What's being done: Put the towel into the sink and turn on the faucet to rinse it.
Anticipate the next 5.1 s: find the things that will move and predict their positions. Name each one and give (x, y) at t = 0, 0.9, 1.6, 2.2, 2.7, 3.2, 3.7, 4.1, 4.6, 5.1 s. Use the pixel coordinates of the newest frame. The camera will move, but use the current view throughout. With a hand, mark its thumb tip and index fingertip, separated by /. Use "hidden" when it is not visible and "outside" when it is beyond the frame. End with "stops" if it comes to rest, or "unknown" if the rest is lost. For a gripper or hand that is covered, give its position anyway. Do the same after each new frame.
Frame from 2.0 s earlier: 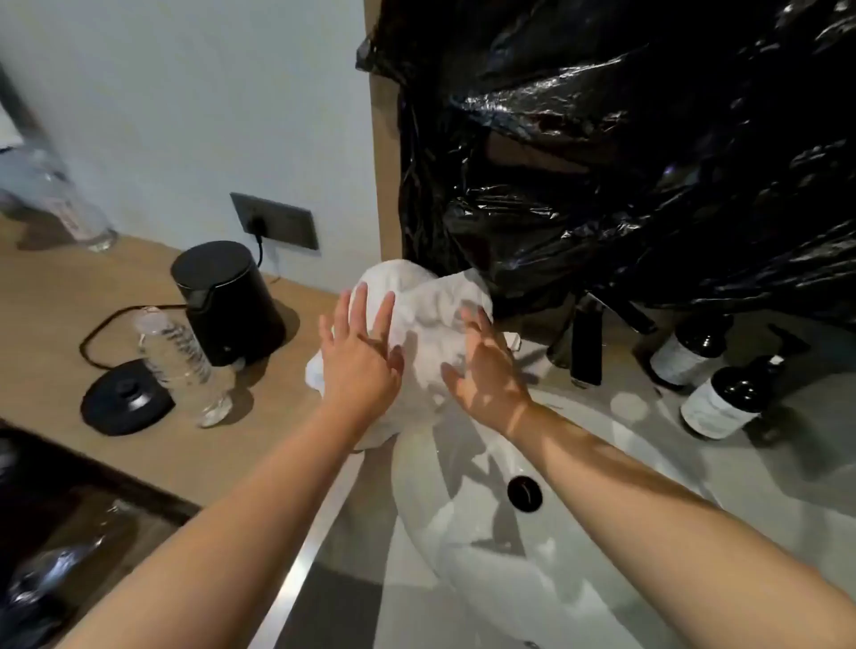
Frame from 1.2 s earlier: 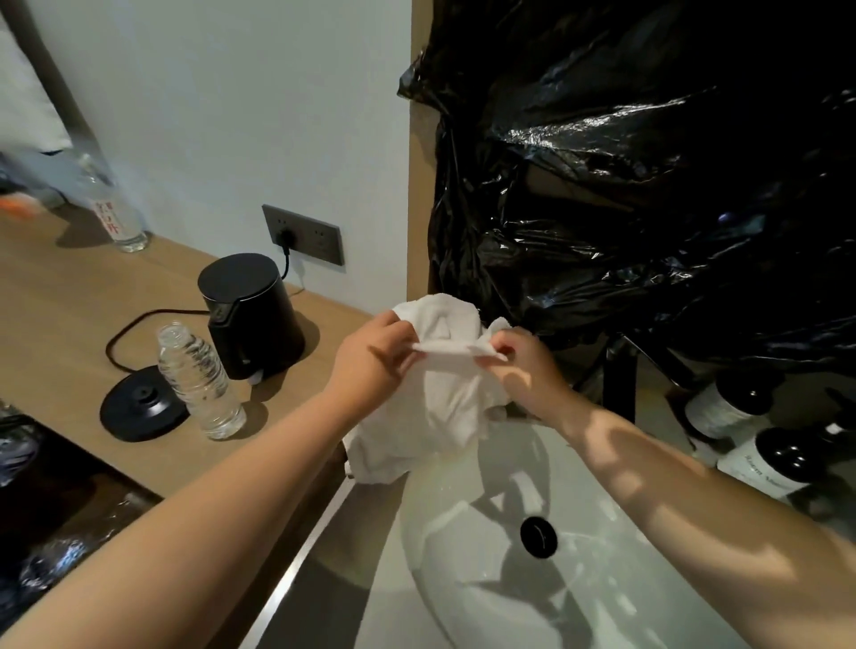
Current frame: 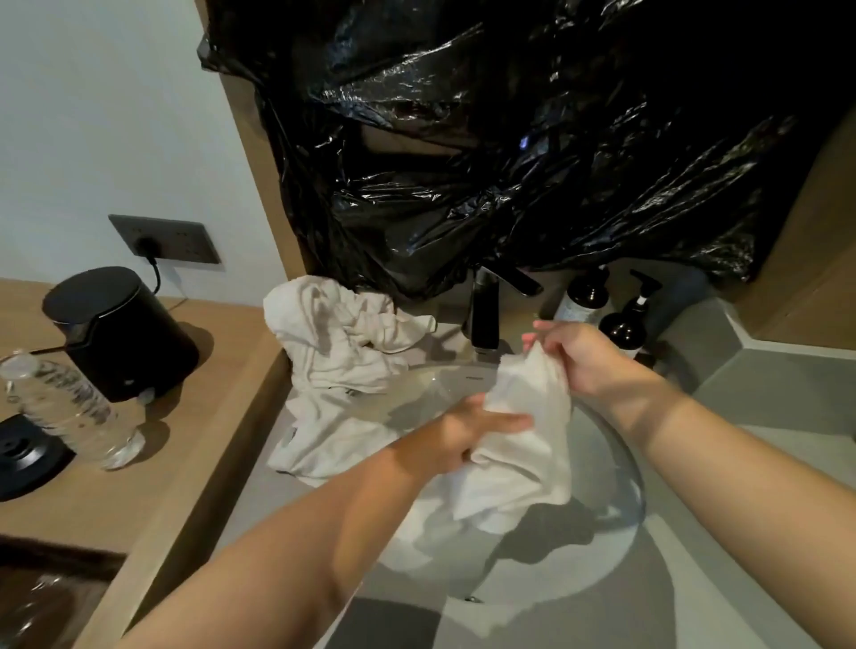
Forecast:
white towel: (515, 448) (450, 476) (446, 480) (456, 461) (456, 460) (462, 462) (465, 462) (465, 468) (466, 468) (454, 471)
left hand: (529, 426)/(533, 418) (447, 464)/(450, 411) (454, 461)/(449, 428) (447, 437)/(451, 401) (441, 436)/(449, 398) (433, 470)/(450, 411) (435, 423)/(440, 399) (423, 487)/(452, 429) (438, 451)/(440, 424) (481, 484)/(469, 448)
right hand: (543, 352)/(529, 334) (536, 337)/(523, 325) (457, 478)/(468, 420) (501, 427)/(510, 404) (470, 450)/(479, 395) (488, 457)/(483, 419) (503, 429)/(506, 402) (488, 474)/(480, 423) (484, 444)/(491, 406) (476, 431)/(482, 437)

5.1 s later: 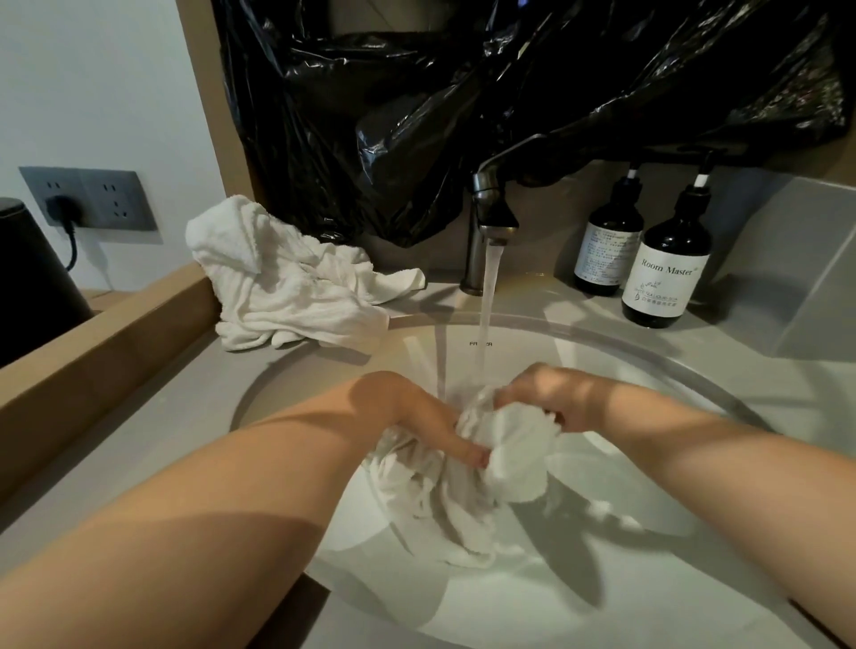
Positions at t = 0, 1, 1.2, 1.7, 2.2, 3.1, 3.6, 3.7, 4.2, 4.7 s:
white towel: (461, 475) (520, 487) (521, 495) (523, 502) (510, 482) (470, 437) (489, 426) (494, 425) (529, 351) (450, 353)
left hand: (508, 472)/(481, 446) (394, 498)/(428, 472) (375, 448)/(389, 446) (456, 554)/(448, 477) (440, 432)/(448, 426) (443, 355)/(456, 356) (464, 368)/(456, 371) (468, 377)/(474, 355) (520, 385)/(493, 293) (439, 373)/(431, 338)
right hand: (489, 410)/(499, 418) (535, 465)/(519, 451) (523, 447)/(507, 449) (531, 463)/(521, 443) (544, 460)/(529, 424) (526, 426)/(488, 394) (512, 379)/(523, 367) (508, 365)/(525, 353) (510, 182)/(544, 160) (593, 262)/(584, 255)

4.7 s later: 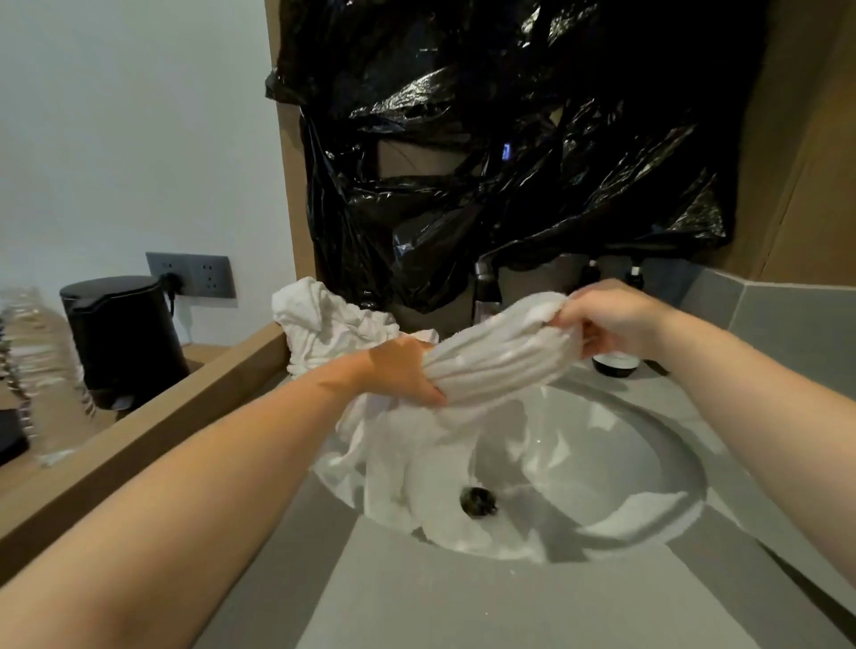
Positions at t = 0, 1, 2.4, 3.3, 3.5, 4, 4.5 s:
white towel: (455, 388) (494, 479) (474, 478) (468, 480) (468, 500) (479, 475) (478, 498)
left hand: (447, 402)/(442, 379) (469, 457)/(477, 416) (450, 436)/(445, 430) (473, 438)/(457, 415) (451, 527)/(462, 452) (462, 475)/(468, 459) (444, 507)/(463, 457)
right hand: (549, 327)/(544, 322) (523, 460)/(513, 453) (496, 452)/(505, 448) (495, 431)/(502, 431) (506, 529)/(485, 457) (515, 485)/(509, 467) (495, 504)/(496, 476)

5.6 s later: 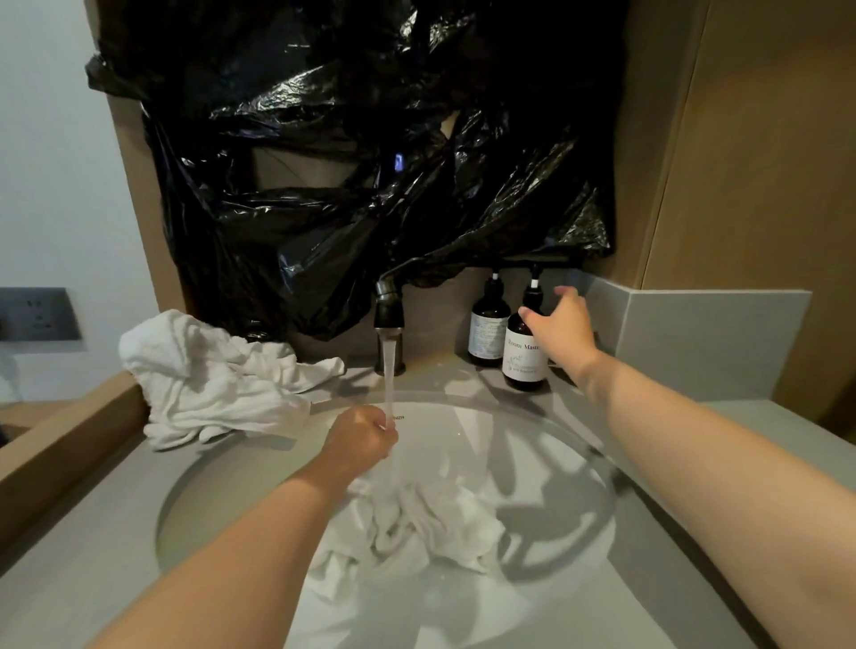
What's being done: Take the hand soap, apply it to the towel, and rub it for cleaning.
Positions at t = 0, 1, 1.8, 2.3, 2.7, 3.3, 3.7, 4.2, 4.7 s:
dark pump soap bottle with white Room Master label: (527, 347) (444, 499) (419, 582) (379, 532) (318, 513) (306, 525) (395, 465) (504, 342) (517, 346)
left hand: (394, 425)/(393, 438) (452, 530)/(455, 515) (427, 605)/(421, 599) (389, 565)/(388, 545) (322, 554)/(319, 506) (308, 572)/(307, 529) (399, 511)/(404, 455) (375, 491)/(379, 466) (360, 510)/(354, 461)
right hand: (521, 307)/(555, 289) (432, 424)/(448, 381) (467, 539)/(500, 528) (426, 491)/(454, 482) (366, 471)/(401, 465) (364, 472)/(394, 478) (436, 392)/(441, 398) (503, 264)/(519, 280) (541, 298)/(544, 292)

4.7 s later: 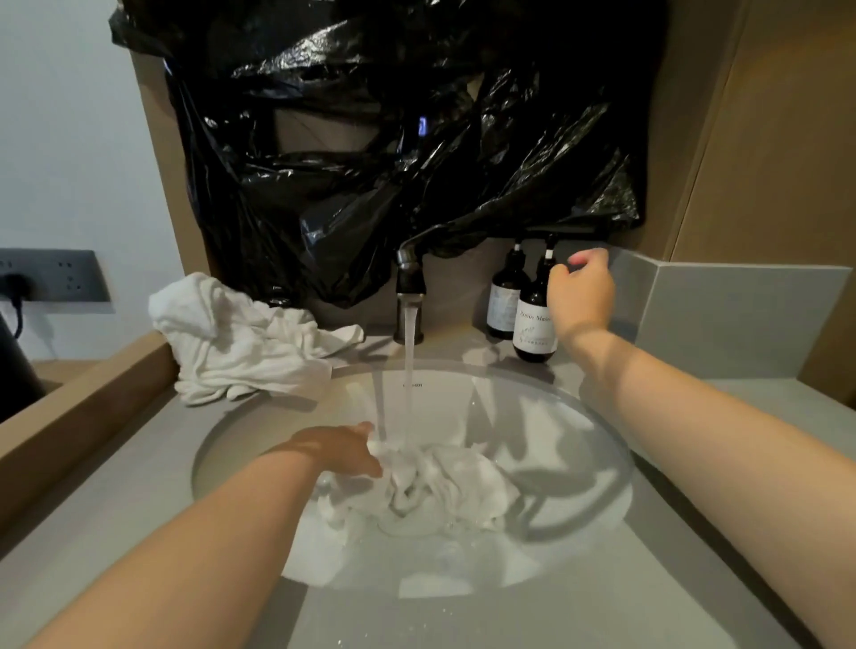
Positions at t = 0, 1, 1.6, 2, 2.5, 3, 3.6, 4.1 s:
white towel: (425, 488) (398, 466) (431, 471) (432, 485) (440, 472) (424, 472) (421, 465) (419, 451)
left hand: (379, 470)/(373, 424) (383, 356)/(407, 388) (400, 355)/(420, 378) (349, 408)/(337, 403) (412, 401)/(414, 408) (418, 364)/(437, 374) (379, 374)/(392, 375) (377, 361)/(404, 367)
right hand: (566, 268)/(569, 262) (401, 357)/(410, 371) (460, 485)/(427, 452) (465, 418)/(461, 412) (450, 395)/(464, 401) (438, 338)/(432, 358) (417, 363)/(426, 389) (438, 317)/(429, 344)

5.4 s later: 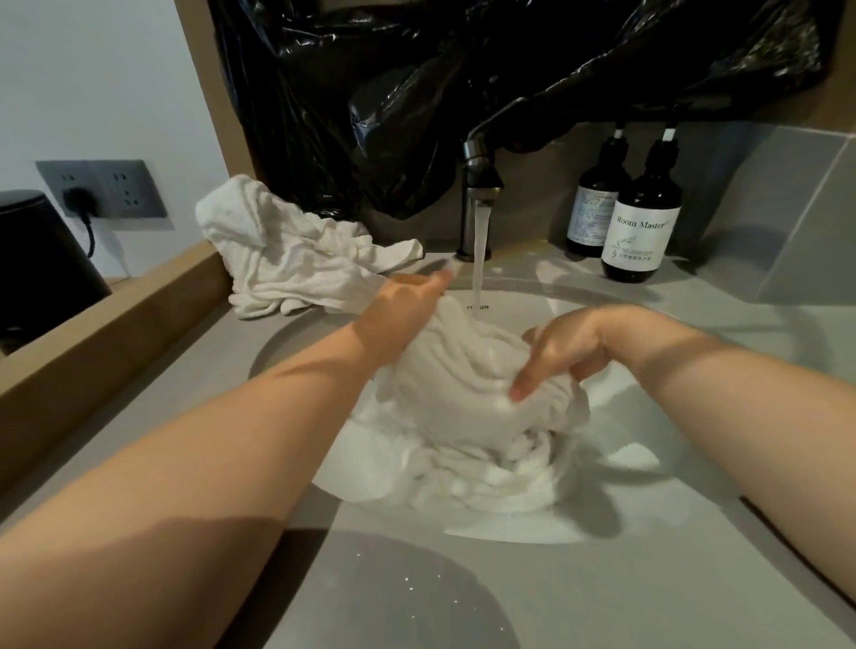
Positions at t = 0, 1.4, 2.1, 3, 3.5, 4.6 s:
white towel: (475, 408) (481, 410) (496, 446) (492, 410) (471, 423) (480, 385)
left hand: (445, 267)/(441, 284) (482, 292)/(501, 304) (455, 460)/(467, 376) (473, 290)/(488, 306) (437, 291)/(449, 302) (440, 260)/(455, 289)
right hand: (516, 405)/(504, 396) (484, 274)/(485, 315) (484, 416)/(484, 416) (501, 277)/(494, 311) (442, 272)/(449, 307) (482, 249)/(468, 267)

